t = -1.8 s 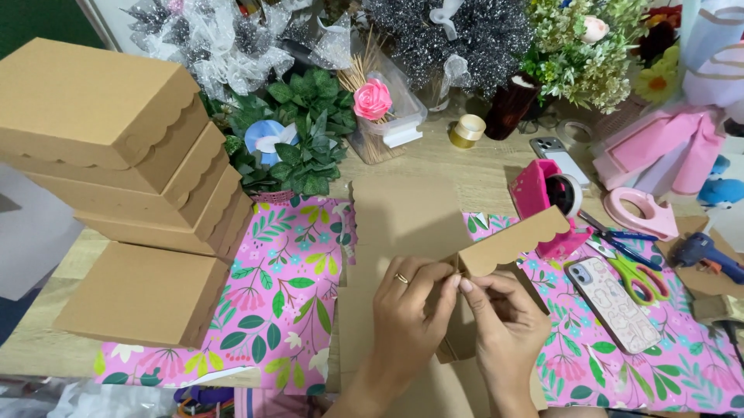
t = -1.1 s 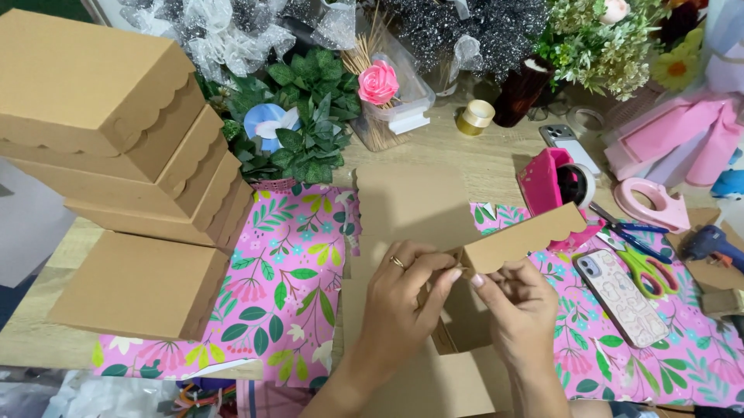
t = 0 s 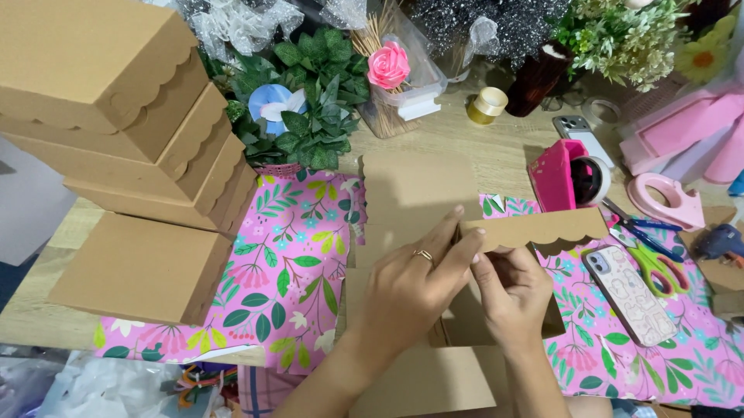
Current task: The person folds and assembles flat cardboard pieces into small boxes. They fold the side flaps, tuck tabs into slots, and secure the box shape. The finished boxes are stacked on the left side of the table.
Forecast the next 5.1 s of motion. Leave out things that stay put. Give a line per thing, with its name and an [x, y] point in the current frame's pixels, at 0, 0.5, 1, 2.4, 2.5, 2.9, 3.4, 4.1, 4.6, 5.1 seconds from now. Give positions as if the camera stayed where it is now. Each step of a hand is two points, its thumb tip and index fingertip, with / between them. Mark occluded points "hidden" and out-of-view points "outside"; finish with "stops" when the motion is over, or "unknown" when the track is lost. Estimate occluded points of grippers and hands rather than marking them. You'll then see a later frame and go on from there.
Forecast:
brown cardboard box with scalloped lid: [502, 276] [509, 281] [509, 261] [458, 300] [453, 301] [446, 303] [451, 304] [458, 301] [453, 299] [449, 299]
left hand: [462, 253]/[475, 236] [462, 248]/[480, 219] [461, 235]/[472, 191] [370, 289]/[405, 258] [362, 294]/[398, 260] [354, 312]/[396, 279] [374, 355]/[403, 290] [451, 344]/[440, 307] [447, 341]/[437, 308] [399, 338]/[357, 284]
right hand: [476, 256]/[479, 248] [476, 244]/[491, 288] [478, 261]/[458, 253] [526, 339]/[524, 304] [524, 337]/[521, 303] [518, 335]/[512, 301] [523, 327]/[512, 295] [513, 328]/[509, 299] [503, 338]/[506, 305] [528, 337]/[510, 309]

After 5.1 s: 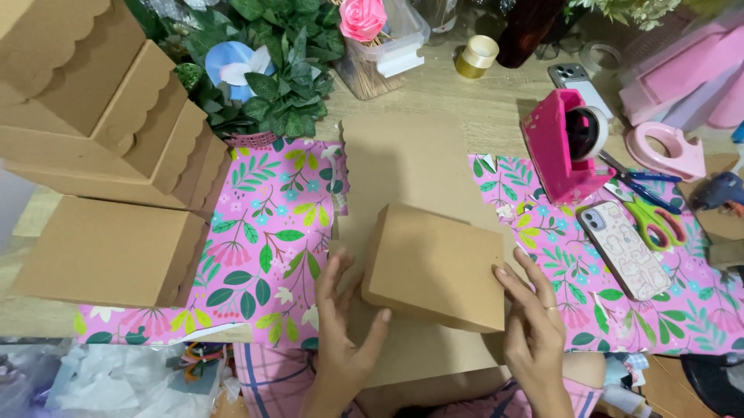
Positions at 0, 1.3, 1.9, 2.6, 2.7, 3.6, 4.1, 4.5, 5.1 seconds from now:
brown cardboard box with scalloped lid: [436, 267] [441, 264] [445, 265] [465, 267] [468, 272] [207, 275] [102, 238] [133, 227] [116, 231]
left hand: [382, 311]/[336, 258] [367, 303]/[370, 298] [382, 250]/[400, 207] [428, 235]/[418, 194] [415, 241]/[409, 195] [5, 358]/[4, 278] outside outside outside
right hand: [518, 302]/[499, 274] [400, 309]/[376, 264] [463, 236]/[460, 180] [514, 237]/[527, 202] [536, 272]/[518, 236] [274, 282]/[266, 228] [121, 274]/[128, 224] [175, 258]/[193, 220] [122, 267]/[148, 221]

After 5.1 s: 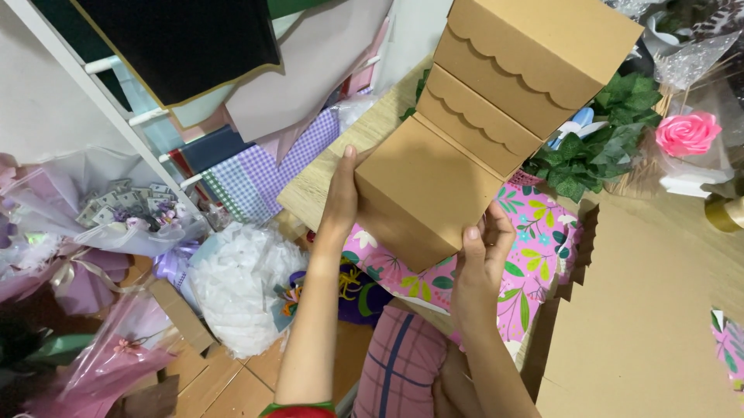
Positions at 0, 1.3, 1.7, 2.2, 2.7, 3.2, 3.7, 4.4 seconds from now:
brown cardboard box with scalloped lid: [424, 192] [418, 192] [409, 191] stops
flat die-cut cardboard sheet: [645, 319] [645, 319] [645, 319] [645, 319] [645, 319] [645, 319] [607, 338] [598, 338]
left hand: [357, 143]/[394, 139] [354, 136]/[357, 142] [288, 174]/[279, 128] [656, 402]/[689, 381] outside outside outside [610, 378]/[592, 358]
right hand: [470, 231]/[490, 206] [473, 222]/[499, 201] [553, 263]/[580, 226] [593, 370]/[604, 323] outside outside outside outside

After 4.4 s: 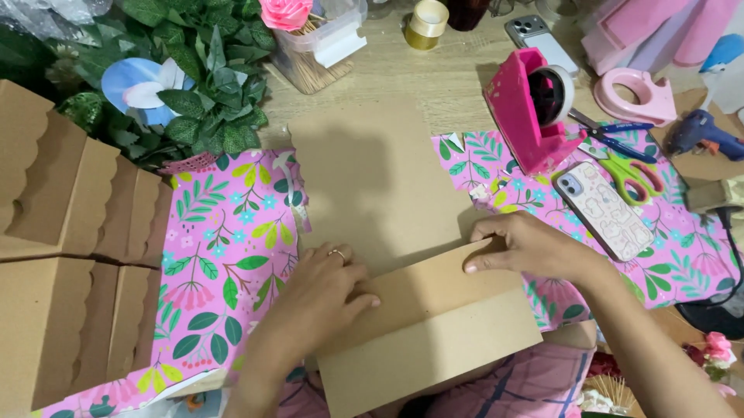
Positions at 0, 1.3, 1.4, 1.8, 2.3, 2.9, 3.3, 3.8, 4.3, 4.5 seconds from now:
flat die-cut cardboard sheet: [389, 238] [383, 248] [382, 250] [391, 275] [385, 254] [382, 215] [381, 210] [379, 205] [385, 200] [390, 213]
left hand: [376, 301]/[359, 292] [269, 293]/[270, 253] [271, 286]/[300, 244] [320, 278]/[357, 261] [264, 312]/[302, 264] [343, 252]/[294, 223] [340, 251]/[297, 212] [291, 246]/[274, 208] [268, 255]/[256, 224] [312, 255]/[286, 217]
right hand: [467, 270]/[485, 261] [309, 312]/[303, 264] [365, 328]/[364, 270] [481, 377]/[464, 364] [494, 266]/[480, 255] [423, 162]/[420, 126] [425, 217]/[416, 173] [334, 251]/[311, 203] [277, 258]/[258, 229] [373, 198]/[356, 167]

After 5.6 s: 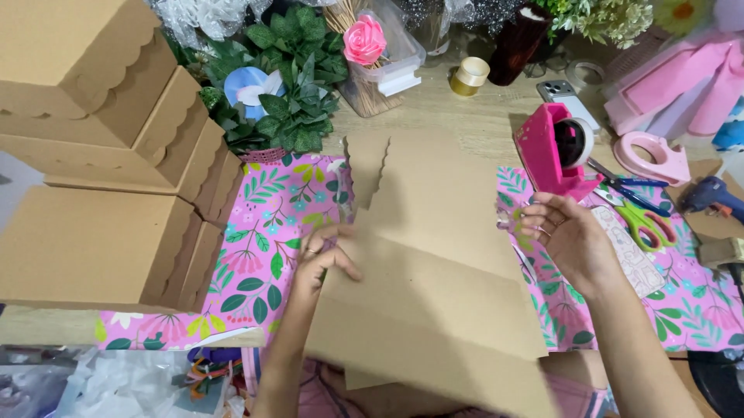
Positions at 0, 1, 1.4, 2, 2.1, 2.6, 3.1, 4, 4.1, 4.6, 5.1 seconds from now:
flat die-cut cardboard sheet: [432, 279] [449, 280] [405, 289] [392, 279] [392, 280] [392, 293] [394, 301] [404, 285] [402, 290] [386, 295] [384, 289]
left hand: [354, 275]/[356, 246] [422, 317]/[431, 274] [385, 275]/[369, 216] [447, 319]/[418, 257] [445, 319]/[418, 257] [447, 317]/[416, 259] [395, 294]/[384, 243] [280, 285]/[252, 237] [283, 278]/[232, 229] [483, 291]/[475, 241] [480, 288]/[479, 240]
right hand: [563, 197]/[534, 199] [543, 266]/[540, 271] [468, 324]/[443, 283] [427, 251]/[421, 207] [412, 226]/[406, 185] [391, 180]/[390, 140] [455, 296]/[462, 242] [563, 260]/[555, 222] [559, 267]/[554, 231] [527, 276]/[524, 238] [505, 257]/[507, 213]

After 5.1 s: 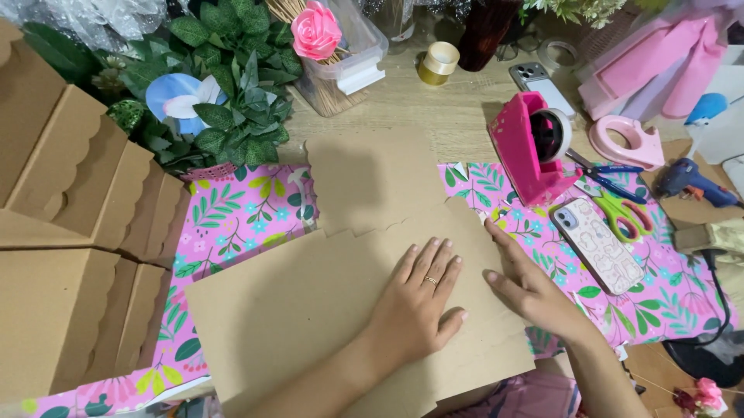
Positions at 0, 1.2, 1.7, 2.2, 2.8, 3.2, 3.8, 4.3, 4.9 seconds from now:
flat die-cut cardboard sheet: [360, 319] [354, 316] [359, 317] [370, 324] [353, 311] [352, 311] [346, 298] [350, 309] [352, 309]
left hand: [464, 313]/[460, 261] [444, 296]/[436, 229] [441, 290]/[418, 221] [479, 384]/[474, 301] [449, 376]/[445, 293] [445, 370]/[449, 324] [443, 363]/[447, 316] [452, 369]/[445, 313] [453, 376]/[447, 319]
right hand: [488, 275]/[488, 224] [458, 306]/[455, 250] [411, 209]/[414, 166] [478, 205]/[469, 199] [509, 353]/[500, 319] [512, 354]/[508, 325] [462, 261]/[450, 227] [443, 255]/[436, 219] [475, 376]/[470, 310]

